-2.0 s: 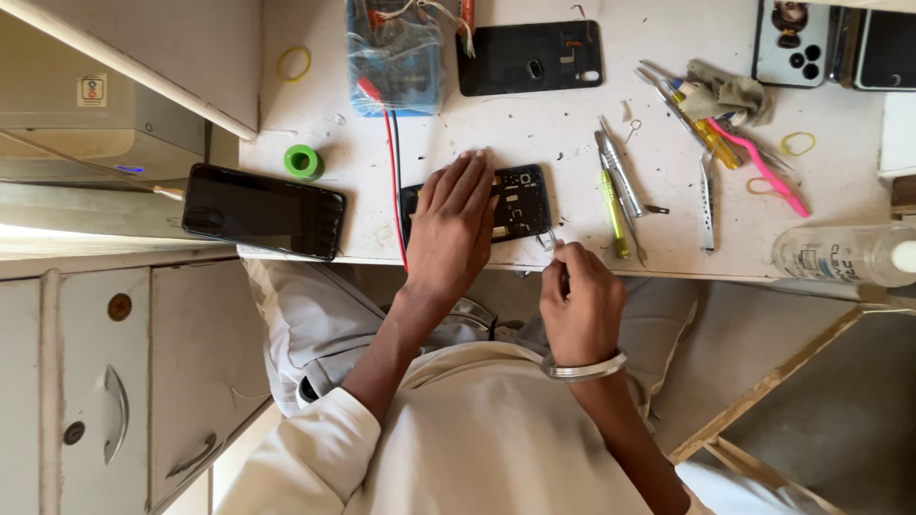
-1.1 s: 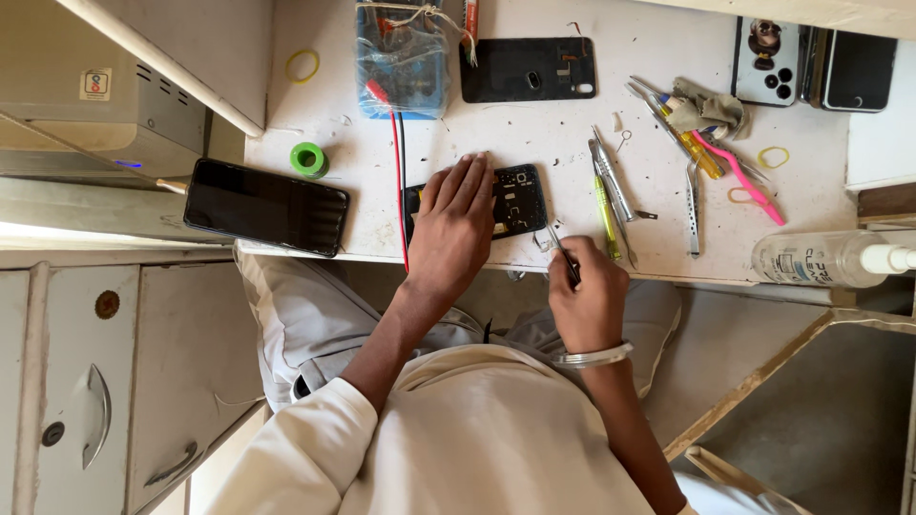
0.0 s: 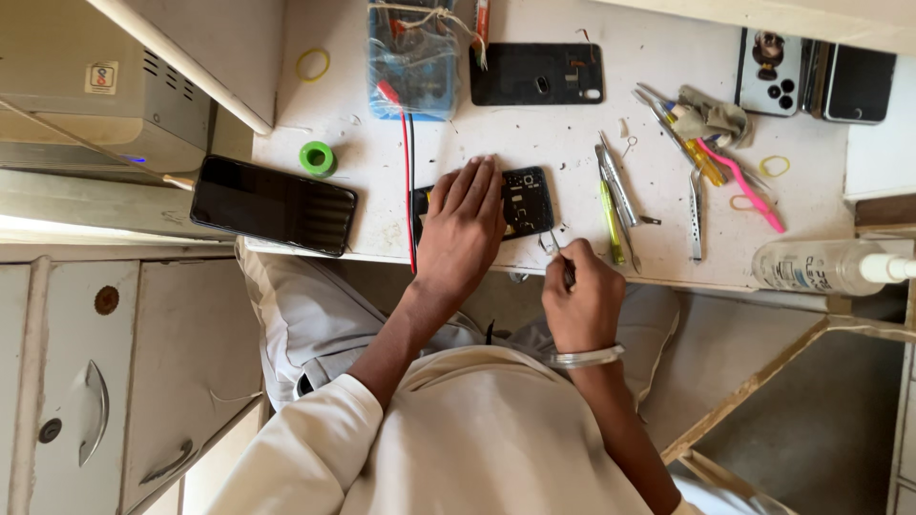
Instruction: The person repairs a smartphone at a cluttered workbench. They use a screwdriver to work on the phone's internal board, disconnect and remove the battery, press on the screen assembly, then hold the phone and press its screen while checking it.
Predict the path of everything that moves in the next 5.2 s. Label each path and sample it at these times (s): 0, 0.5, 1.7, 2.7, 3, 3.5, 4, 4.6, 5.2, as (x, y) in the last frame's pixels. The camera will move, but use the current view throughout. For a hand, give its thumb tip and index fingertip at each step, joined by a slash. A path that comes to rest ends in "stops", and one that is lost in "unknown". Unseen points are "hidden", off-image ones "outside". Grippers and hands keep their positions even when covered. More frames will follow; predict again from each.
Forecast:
metal tweezers: (563, 260) (560, 249) (563, 258) (565, 248) (567, 247) (563, 255) (569, 245) (557, 217) (539, 218)
right hand: (559, 254)/(563, 256) (558, 243)/(561, 248) (561, 245)/(564, 252) (561, 236)/(566, 241) (562, 235)/(567, 243) (558, 243)/(562, 249) (556, 230)/(557, 236) (547, 222)/(554, 207) (546, 232)/(554, 215)

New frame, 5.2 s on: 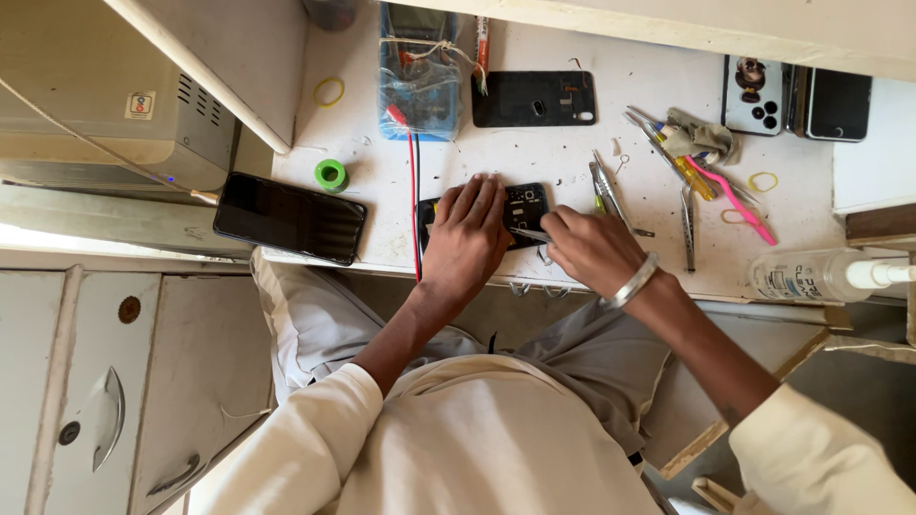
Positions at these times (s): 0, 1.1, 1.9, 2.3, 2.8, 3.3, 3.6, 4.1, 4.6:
metal tweezers: (541, 236) (563, 237) (538, 234) (583, 198) (605, 238) (559, 267) (561, 271) (550, 267) (561, 276)
left hand: (499, 226)/(498, 184) (497, 233)/(497, 188) (494, 225)/(496, 185) (496, 222)/(498, 183) (505, 222)/(496, 182) (519, 249)/(501, 185) stops
right hand: (548, 249)/(555, 232) (556, 244)/(556, 228) (545, 246)/(555, 226) (562, 191)/(573, 181) (586, 231)/(586, 233) (546, 269)/(551, 267) (553, 262)/(558, 258) (548, 266)/(551, 254) (557, 271)/(559, 266)

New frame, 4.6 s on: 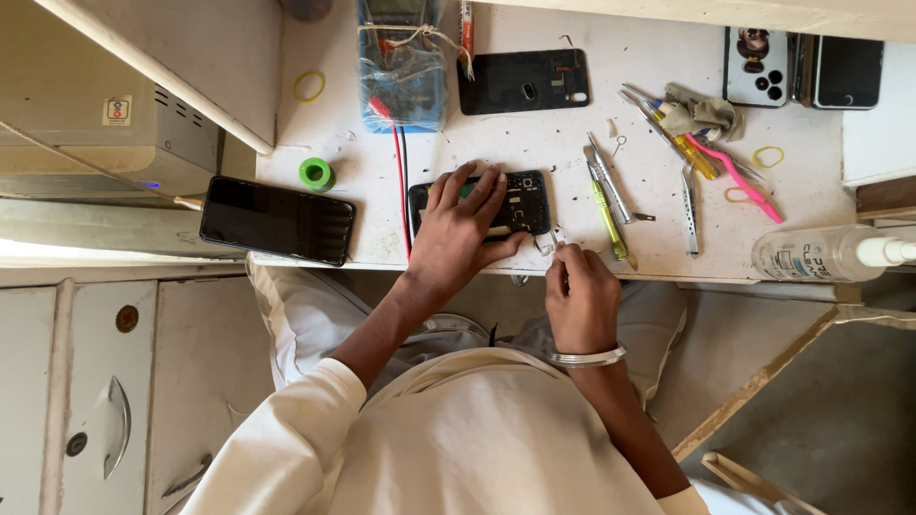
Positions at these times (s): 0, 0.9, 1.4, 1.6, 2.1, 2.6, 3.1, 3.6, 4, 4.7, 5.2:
metal tweezers: (561, 263) (553, 253) (556, 240) (566, 250) (562, 259) (561, 255) (613, 239) (570, 258) (564, 262) (581, 251) (560, 244)
right hand: (557, 258)/(559, 253) (551, 243)/(554, 240) (558, 230)/(558, 225) (558, 234)/(563, 233) (554, 253)/(557, 240) (551, 246)/(559, 239) (613, 219)/(610, 209) (563, 255)/(569, 248) (555, 257)/(558, 243) (568, 248)/(571, 235) (554, 241)/(559, 239)

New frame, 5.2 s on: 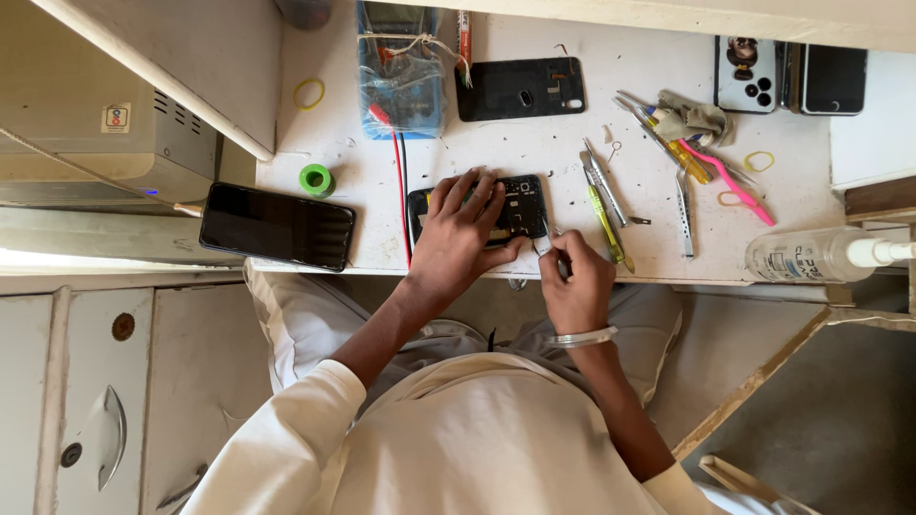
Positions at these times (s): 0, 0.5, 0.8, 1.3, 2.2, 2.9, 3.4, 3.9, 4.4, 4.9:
metal tweezers: (557, 249) (562, 250) (558, 253) (550, 216) (553, 256) (544, 231) (545, 249) (543, 235) (585, 235) (550, 247)
right hand: (550, 246)/(555, 244) (553, 246)/(561, 242) (549, 241)/(555, 235) (544, 212)/(547, 215) (544, 247)/(549, 236) (541, 226)/(545, 218) (540, 242)/(547, 235) (541, 227)/(547, 226) (570, 231)/(567, 224) (545, 233)/(548, 232)

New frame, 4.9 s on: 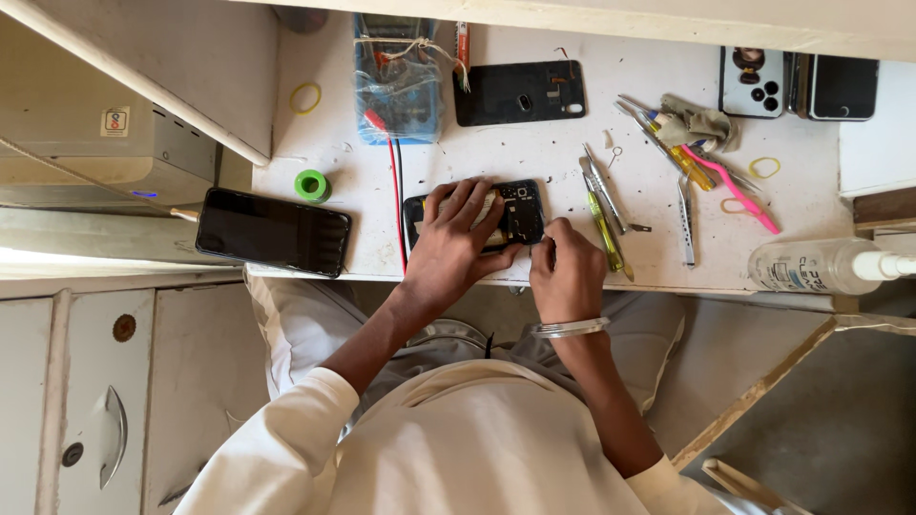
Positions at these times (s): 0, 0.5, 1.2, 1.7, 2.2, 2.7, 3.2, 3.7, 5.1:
metal tweezers: (551, 250) (549, 218) (554, 245) (554, 222) (559, 202) (553, 194) (564, 288) (563, 321) (570, 308)
left hand: (515, 251)/(496, 202) (516, 255)/(499, 203) (514, 251)/(496, 201) (515, 257)/(498, 205) (515, 251)/(496, 203) (510, 246)/(497, 195) (531, 271)/(519, 238) (465, 199)/(441, 222) (513, 251)/(504, 177)
right hand: (546, 236)/(549, 236) (548, 211)/(550, 215) (545, 230)/(550, 229) (548, 211)/(550, 212) (549, 200)/(550, 197) (541, 196)/(545, 189) (549, 280)/(549, 269) (548, 318)/(554, 310) (556, 303)/(566, 296)

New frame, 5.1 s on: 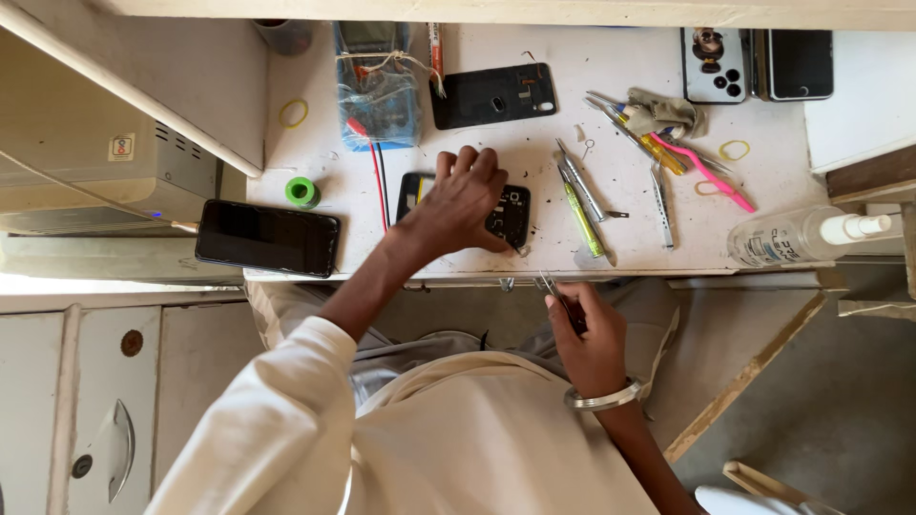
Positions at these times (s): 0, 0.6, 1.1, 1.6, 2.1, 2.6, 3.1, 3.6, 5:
metal tweezers: (563, 303) (549, 285) (544, 276) (539, 260) (541, 270) (540, 283) (532, 272) (540, 274) (542, 269)
left hand: (504, 253)/(491, 182) (496, 284)/(499, 228) (491, 284)/(503, 248) (491, 282)/(504, 252) (472, 280)/(496, 258) stops
right hand: (549, 299)/(558, 292) (539, 281)/(546, 267) (537, 265)/(536, 255) (535, 259)/(535, 250) (537, 264)/(538, 255) (535, 280)/(537, 273) (526, 268)/(531, 266) (535, 265)/(538, 260) (538, 263)/(541, 261)

